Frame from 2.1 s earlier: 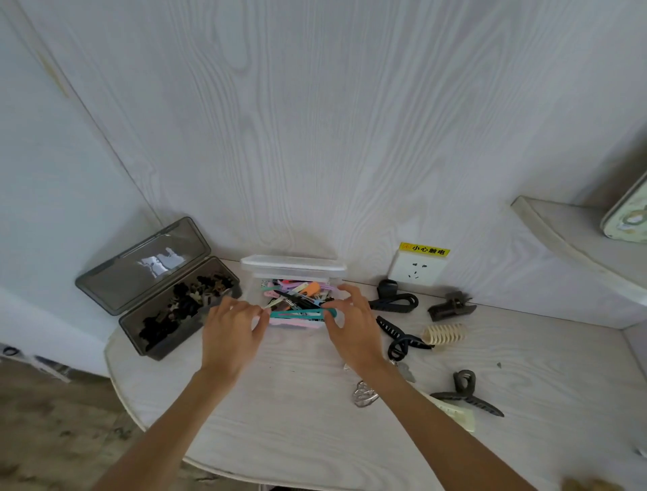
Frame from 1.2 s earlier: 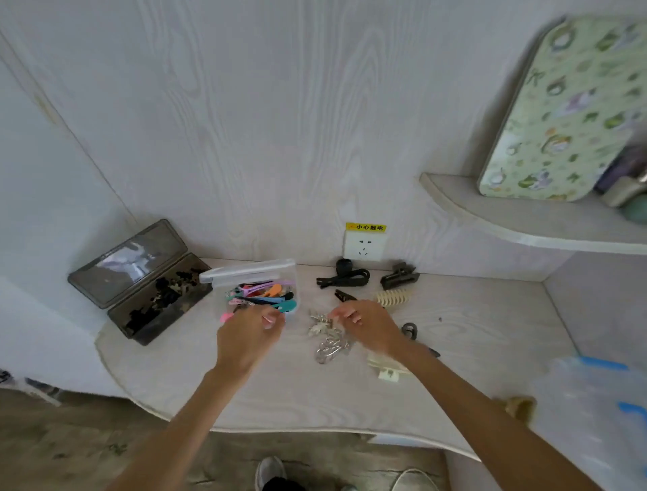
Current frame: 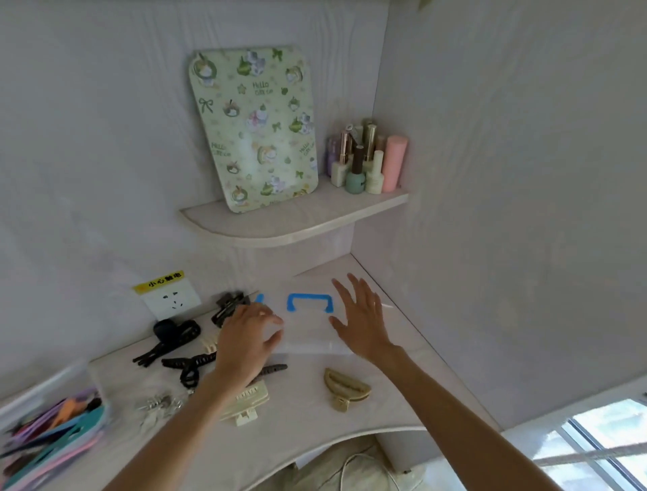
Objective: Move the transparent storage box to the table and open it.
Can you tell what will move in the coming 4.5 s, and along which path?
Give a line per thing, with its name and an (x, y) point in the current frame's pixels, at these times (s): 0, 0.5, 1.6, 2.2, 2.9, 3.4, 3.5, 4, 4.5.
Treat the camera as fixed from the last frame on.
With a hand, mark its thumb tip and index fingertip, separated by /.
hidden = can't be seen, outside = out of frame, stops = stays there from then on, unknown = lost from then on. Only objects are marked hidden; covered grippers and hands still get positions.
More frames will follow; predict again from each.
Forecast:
transparent storage box with blue latches: (306, 326) (307, 326) (296, 309) (293, 310) (264, 321) (287, 318) (286, 319) (292, 315) (312, 312)
transparent lid with blue handle: (309, 310) (307, 310) (295, 296) (293, 295) (264, 305) (291, 281) (293, 283) (318, 275) (318, 275)
thin white hairpin: hidden (374, 301) (363, 325) (363, 331) (363, 331) (363, 331) (363, 331) (363, 331) (374, 328)
left hand: (281, 332)/(281, 318) (254, 315)/(255, 316) (257, 306)/(246, 296) (265, 314)/(249, 305) (270, 321)/(219, 290) (250, 318)/(228, 300) (252, 314)/(229, 292) (256, 289)/(236, 268) (270, 319)/(257, 304)
right hand: (332, 314)/(338, 278) (344, 304)/(350, 310) (372, 322)/(373, 325) (342, 296)/(343, 298) (329, 302)/(322, 298) (320, 301)/(341, 275) (326, 291)/(344, 278) (372, 255)/(366, 263) (377, 328)/(377, 330)

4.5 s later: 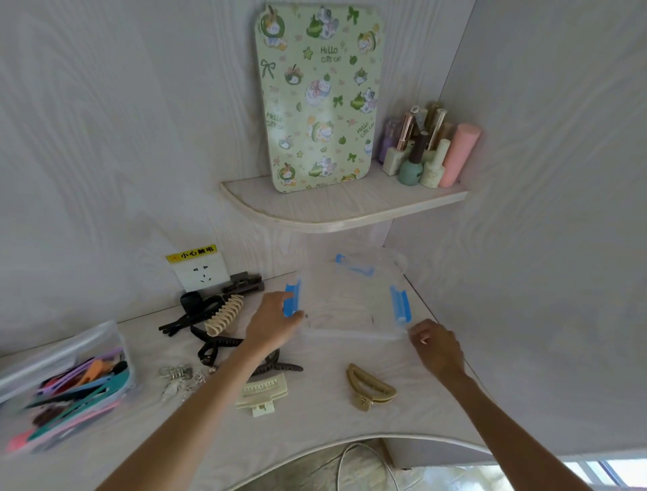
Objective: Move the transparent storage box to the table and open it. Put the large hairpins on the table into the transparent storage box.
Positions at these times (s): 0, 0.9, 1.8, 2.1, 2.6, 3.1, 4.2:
thin white hairpin: (417, 335) (45, 400) hidden hidden hidden hidden hidden
dark brown looped claw clip: (275, 363) (275, 363) (283, 366) (289, 375) (353, 296) (330, 309) (319, 307)
large silver metal claw clip: hidden hidden (214, 371) (201, 367) (325, 294) (307, 311) (307, 311)
cream rectangular claw clip: (263, 394) (263, 394) (263, 394) (263, 394) (263, 394) (263, 394) (277, 371)
left hand: (302, 308)/(290, 290) (113, 439)/(126, 409) (198, 376)/(204, 363) (188, 364)/(193, 355) (317, 279)/(315, 289) (277, 307)/(270, 292) (295, 389)/(288, 355)
right hand: (411, 332)/(411, 333) (93, 376)/(74, 374) (282, 367)/(282, 358) (283, 383)/(277, 372) (345, 289)/(354, 294) (337, 309)/(340, 316) (340, 400)/(354, 384)

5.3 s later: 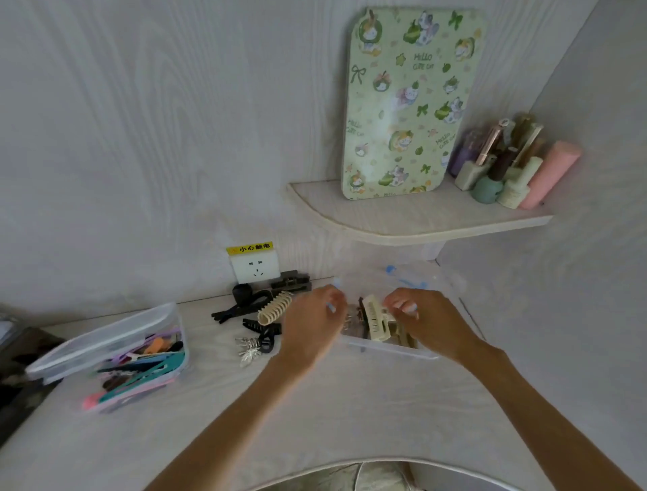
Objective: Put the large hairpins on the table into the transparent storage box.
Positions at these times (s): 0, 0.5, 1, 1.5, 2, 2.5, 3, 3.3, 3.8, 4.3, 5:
small silver claw clip: (249, 349) (246, 370) (228, 364) (362, 294) (355, 312) (347, 328) stops
beige ribbed claw clip: (275, 308) (260, 319) (289, 349) (416, 313) (406, 331) stops
black looped claw clip: (264, 332) (264, 332) (264, 332) (264, 332) (267, 374) (208, 356) (274, 300) (352, 308) stops
dark brown rectangular claw clip: (291, 282) (291, 282) (291, 282) (291, 282) (291, 282) (272, 301) (318, 337) (396, 304) (401, 326) stops
large black claw clip: (242, 304) (242, 304) (242, 304) (242, 304) (242, 304) (242, 304) (242, 304) (242, 304) (233, 311) (274, 323) (378, 301)
left hand: (343, 293)/(344, 300) (249, 375)/(241, 365) (225, 371)/(221, 357) (358, 295)/(351, 289) (275, 379)/(276, 348) (216, 344)/(214, 358) (273, 277)/(272, 310) (352, 271)/(338, 311) (229, 321)/(227, 286) (258, 327)/(265, 291) (345, 259)/(343, 250)
right hand: (389, 305)/(379, 306) (280, 330)/(260, 310) (274, 358)/(284, 337) (407, 296)/(424, 294) (329, 309)/(320, 305) (281, 313)/(286, 297) (321, 360)/(326, 331) (398, 316)/(415, 300) (267, 317)/(263, 297) (272, 332)/(277, 311) (448, 270)/(448, 267)

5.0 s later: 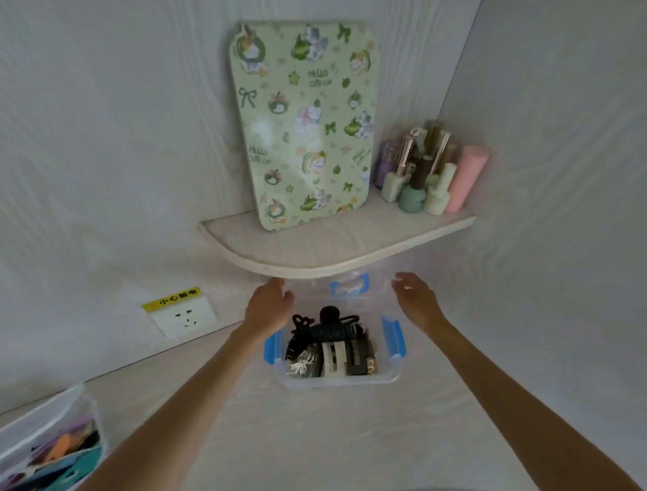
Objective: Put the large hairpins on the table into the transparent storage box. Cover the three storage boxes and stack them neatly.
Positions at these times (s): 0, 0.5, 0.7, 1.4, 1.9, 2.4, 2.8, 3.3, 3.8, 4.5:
white storage box with hinged lid: (45, 450) (45, 450) (45, 450) (45, 450) (45, 450) (45, 450) (45, 450) (45, 450) (61, 441) outside
transparent storage box with blue latches: (335, 347) (335, 347) (335, 347) (335, 347) (335, 354) (338, 356) (276, 381) (206, 406) (200, 398) (124, 412)
transparent lid with blue handle: (348, 285) (353, 275) (349, 273) (334, 330) (336, 326) (337, 332) (274, 353) (203, 376) (199, 370) (118, 388)
left hand: (288, 288)/(285, 277) (305, 278)/(308, 279) (296, 270)/(300, 270) (285, 329)/(269, 314) (289, 320)/(273, 346) (285, 317)/(278, 352) (207, 365)/(205, 380) (130, 402)/(124, 414) (60, 451)/(6, 414) outside
right hand: (394, 280)/(394, 275) (397, 264)/(396, 251) (410, 282)/(393, 273) (386, 342)/(393, 318) (381, 336)/(389, 347) (385, 336)/(393, 359) (325, 348)/(334, 353) (265, 354)/(271, 335) (257, 351)/(266, 333) (189, 361)/(206, 340)

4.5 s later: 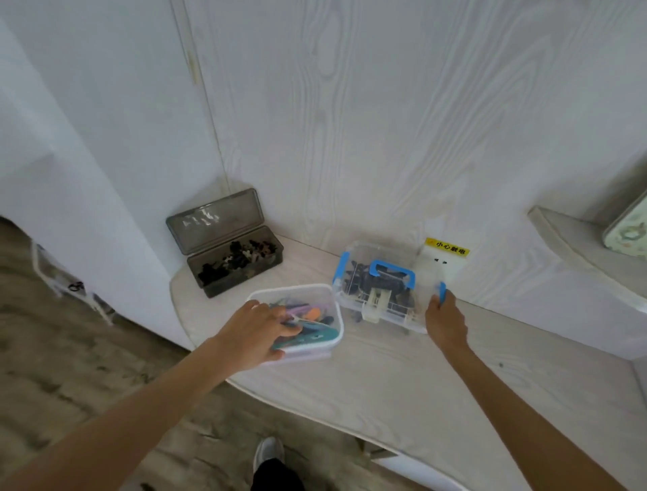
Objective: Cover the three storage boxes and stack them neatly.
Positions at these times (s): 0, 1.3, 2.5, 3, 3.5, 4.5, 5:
white storage box with hinged lid: (296, 322) (334, 329) (332, 332) (338, 329) (330, 347) (328, 227) (333, 222)
transparent storage box with blue latches: (387, 294) (320, 263) stops
transparent lid with blue handle: (390, 277) (325, 245) (325, 245) (325, 245) (325, 245) hidden hidden
left hand: (290, 353)/(304, 326) (312, 368)/(336, 336) (323, 364)/(336, 321) (332, 342)/(322, 303) (287, 346)/(284, 353) (283, 215)/(284, 224) (202, 216)/(198, 185)
right hand: (436, 295)/(445, 292) (350, 366)/(357, 329) (364, 365)/(357, 331) (363, 337)/(362, 325) (377, 353)/(377, 367) (362, 233)/(361, 250) (263, 192)/(258, 184)

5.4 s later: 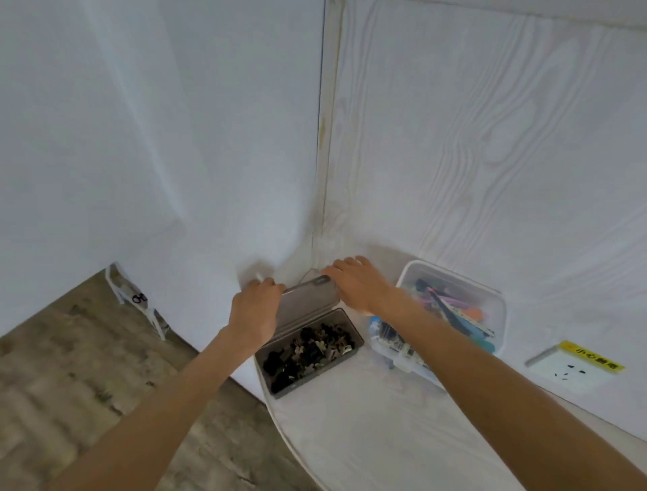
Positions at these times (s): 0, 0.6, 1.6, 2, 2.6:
dark gray storage box with hinged lid: (308, 350) (321, 385) (326, 387) (326, 389) (361, 304)
left hand: (264, 304)/(285, 286) (286, 382)/(310, 357) (309, 437)/(324, 381) (280, 402)/(277, 413) (300, 303)/(298, 294)
right hand: (339, 282)/(322, 266) (358, 372)/(343, 357) (362, 441)/(349, 393) (379, 398)/(389, 398) (434, 328)/(448, 349)

